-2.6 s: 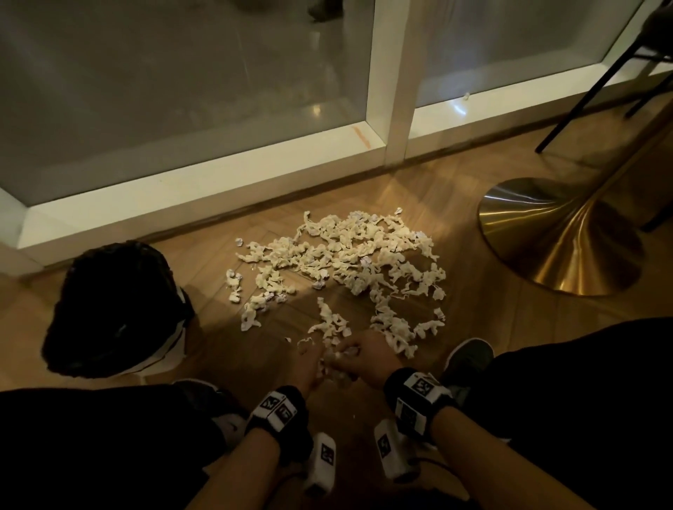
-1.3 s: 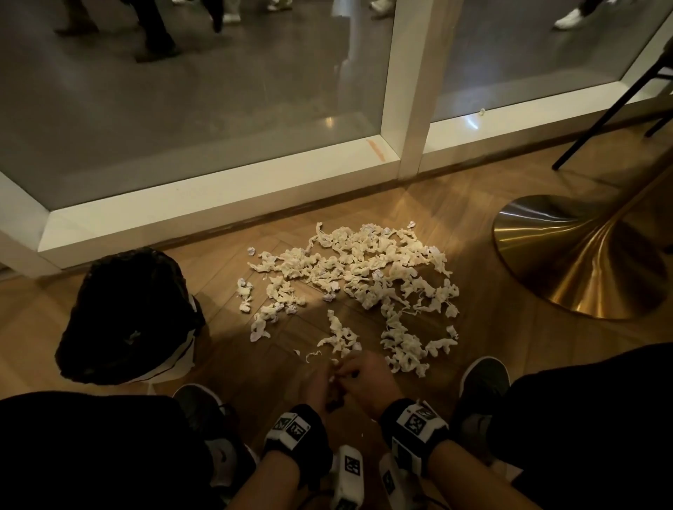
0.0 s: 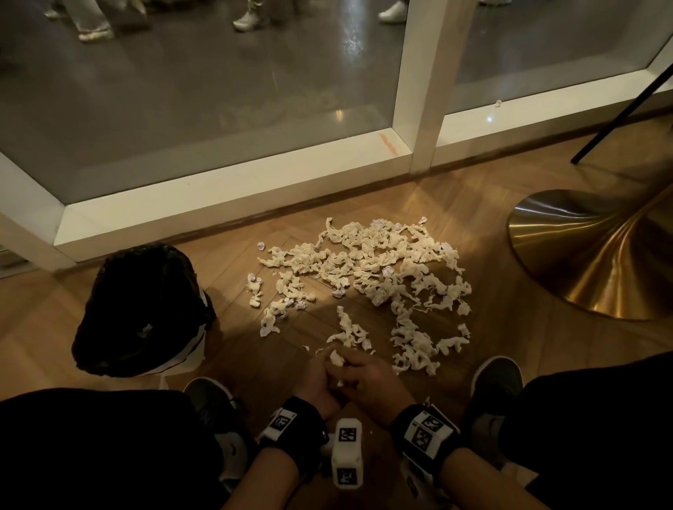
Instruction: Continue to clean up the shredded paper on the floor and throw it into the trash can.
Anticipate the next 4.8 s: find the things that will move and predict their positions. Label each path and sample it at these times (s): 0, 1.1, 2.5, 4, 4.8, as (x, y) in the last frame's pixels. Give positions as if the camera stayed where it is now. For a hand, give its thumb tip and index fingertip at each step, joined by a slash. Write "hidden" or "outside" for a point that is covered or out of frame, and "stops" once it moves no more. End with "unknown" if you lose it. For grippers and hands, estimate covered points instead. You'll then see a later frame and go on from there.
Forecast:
small wad of shredded paper: (336, 361) (340, 375) (343, 370) hidden hidden
left hand: (340, 344)/(355, 353) (342, 350)/(355, 356) (353, 356)/(357, 365) (299, 330)/(305, 325) (368, 352)/(363, 320)
right hand: (332, 382)/(322, 370) (340, 368)/(334, 364) (342, 395)/(348, 362) (403, 411)/(397, 408) (383, 419)/(380, 426)

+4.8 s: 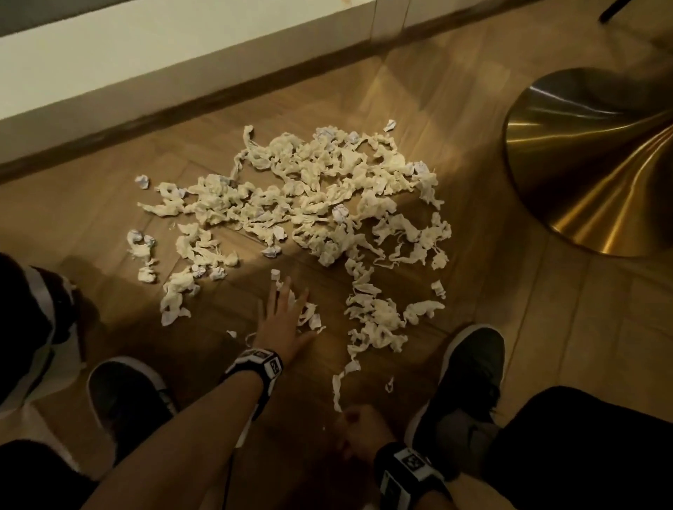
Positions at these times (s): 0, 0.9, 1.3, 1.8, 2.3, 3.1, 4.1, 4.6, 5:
handful of white paper shreds: (298, 310) (284, 353) (285, 383) (250, 410) (262, 436) (276, 435) (263, 421) (190, 366) outside
left hand: (316, 331)/(307, 287) (279, 337)/(293, 337) (296, 358)/(298, 368) (252, 371)/(263, 379) (260, 394)/(278, 396) (265, 420)/(300, 431) (257, 408)/(282, 420) (194, 364)/(204, 389) outside
right hand: (336, 422)/(332, 433) (298, 376)/(297, 355) (317, 346)/(323, 328) (298, 342)/(299, 338) (249, 422)/(247, 413) (261, 469)/(261, 461) (249, 484)/(247, 457) (282, 409)/(281, 403) (314, 414)/(319, 441)

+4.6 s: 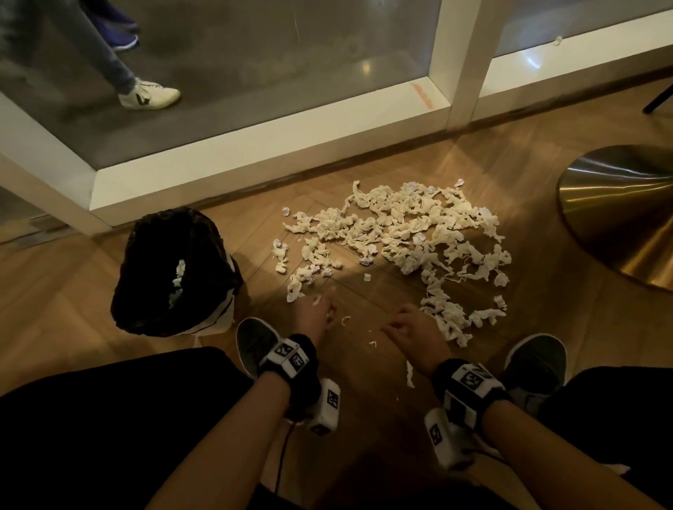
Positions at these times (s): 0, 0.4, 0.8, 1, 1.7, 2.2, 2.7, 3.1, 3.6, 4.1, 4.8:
handful of white paper shreds: (319, 307) (180, 268) (178, 270) (178, 270) (178, 270) hidden hidden hidden hidden hidden hidden
clump of crumpled paper strips: (297, 285) (297, 285) (297, 285) (297, 285) (297, 285) (297, 285) (298, 297) (340, 311) (367, 317) (368, 320) hidden
left hand: (331, 292)/(336, 306) (202, 241)/(214, 259) (165, 247)/(163, 261) (168, 258)/(162, 265) (270, 271)/(273, 257) (296, 291)/(304, 263) (300, 301)/(302, 291) (348, 318)/(349, 308) (368, 317)/(372, 314) (369, 321)/(371, 325) (280, 273)/(283, 247)
right hand: (383, 326)/(381, 326) (398, 351)/(401, 370) (406, 364)/(407, 378) (410, 373)/(411, 382) (389, 366)/(392, 359) (375, 337)/(377, 321) (373, 330)/(375, 316) (357, 300)/(353, 311) (371, 307)/(361, 318) (366, 312)/(365, 322) (373, 321)/(376, 334)

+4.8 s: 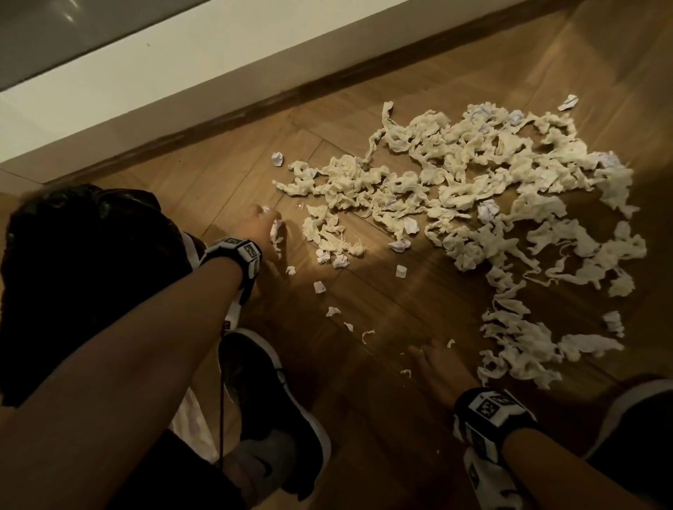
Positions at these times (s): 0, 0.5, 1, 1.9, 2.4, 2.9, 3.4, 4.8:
clump of crumpled paper strips: hidden hidden hidden hidden hidden (377, 330) hidden outside
small cluster of paper scraps: (277, 233) (278, 242) (278, 230) (284, 169) (290, 168) (377, 329) hidden outside
left hand: (275, 263)/(278, 219) (284, 247)/(281, 239) (284, 232)/(278, 221) (290, 169)/(282, 165) (298, 170)/(289, 169) (384, 329)/(388, 334) (414, 419)/(446, 436) (436, 500)/(468, 472)
right hand: (411, 347)/(415, 369) (414, 350)/(412, 358) (412, 353)/(410, 360) (408, 355)/(405, 365) (410, 369)/(406, 360) (412, 359)/(408, 357) (413, 465)/(407, 443) outside/(413, 425)

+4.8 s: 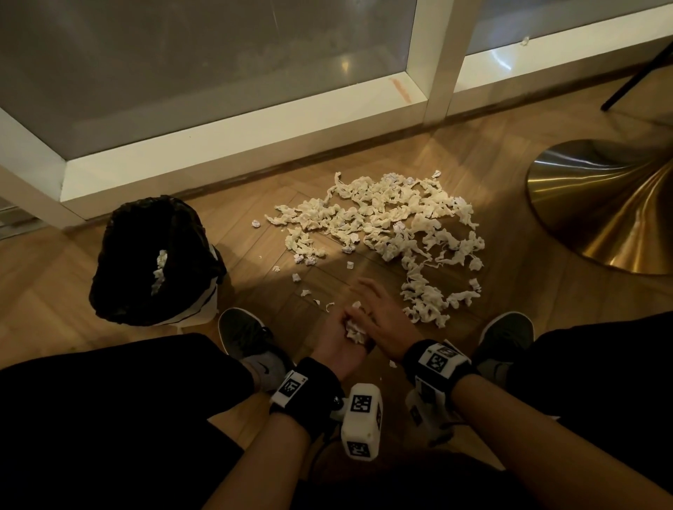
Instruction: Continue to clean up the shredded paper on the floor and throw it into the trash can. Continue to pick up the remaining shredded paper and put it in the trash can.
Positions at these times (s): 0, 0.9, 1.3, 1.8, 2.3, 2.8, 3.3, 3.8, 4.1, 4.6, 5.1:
clump of crumpled paper strips: (355, 330) (347, 337) (339, 331) (339, 320) (341, 330) (330, 311) (223, 284) (131, 261) (151, 274) hidden hidden
small cluster of paper scraps: (355, 330) (347, 336) hidden hidden hidden hidden hidden (131, 261) hidden hidden hidden
left hand: (359, 306)/(376, 303) (356, 314)/(355, 317) (335, 307)/(347, 310) (334, 301)/(355, 309) (341, 311)/(354, 315) (324, 292)/(330, 314) (208, 238)/(211, 253) (122, 234)/(127, 246) (133, 237)/(143, 241) (335, 288)/(344, 294) (403, 296)/(405, 290)
right hand: (349, 305)/(349, 287) (345, 327)/(341, 326) (331, 346)/(329, 331) (339, 333)/(337, 330) (341, 338)/(337, 339) (337, 318)/(324, 313) (377, 313)/(379, 339) (374, 336)/(380, 356) (383, 334)/(389, 357) (416, 331)/(411, 342) (430, 341)/(427, 344)

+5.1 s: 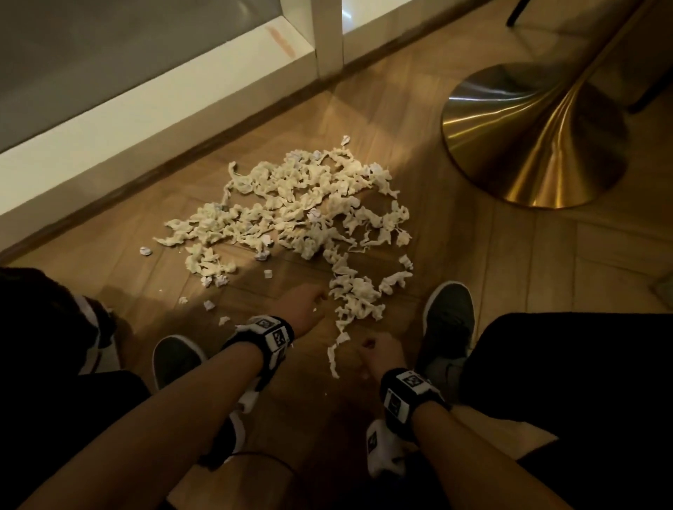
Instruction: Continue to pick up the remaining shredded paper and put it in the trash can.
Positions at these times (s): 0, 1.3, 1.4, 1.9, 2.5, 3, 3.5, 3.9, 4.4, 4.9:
bunch of torn paper pieces: (357, 302) (325, 325) (332, 332) (309, 403) (330, 396) (314, 407) (316, 396) (307, 398) (312, 399) (316, 352)
tangle of paper shreds: (347, 285) (347, 285) (347, 285) (347, 285) (347, 285) (347, 285) (347, 285) (347, 285) (349, 290) (326, 342)
left hand: (323, 308)/(326, 298) (329, 326)/(330, 336) (331, 336)/(335, 344) (312, 377)/(321, 384) (341, 382)/(337, 393) (323, 391)/(315, 406) (316, 386)/(315, 395) (308, 387)/(307, 398) (314, 388)/(313, 395) (312, 330)/(317, 339)
right hand: (362, 351)/(358, 359) (327, 325)/(329, 322) (333, 339)/(334, 334) (318, 403)/(311, 399) (374, 350)/(379, 342) (336, 356)/(329, 346) (345, 331)/(346, 328) (351, 328)/(347, 328) (360, 287)/(359, 285) (332, 337)/(331, 335)

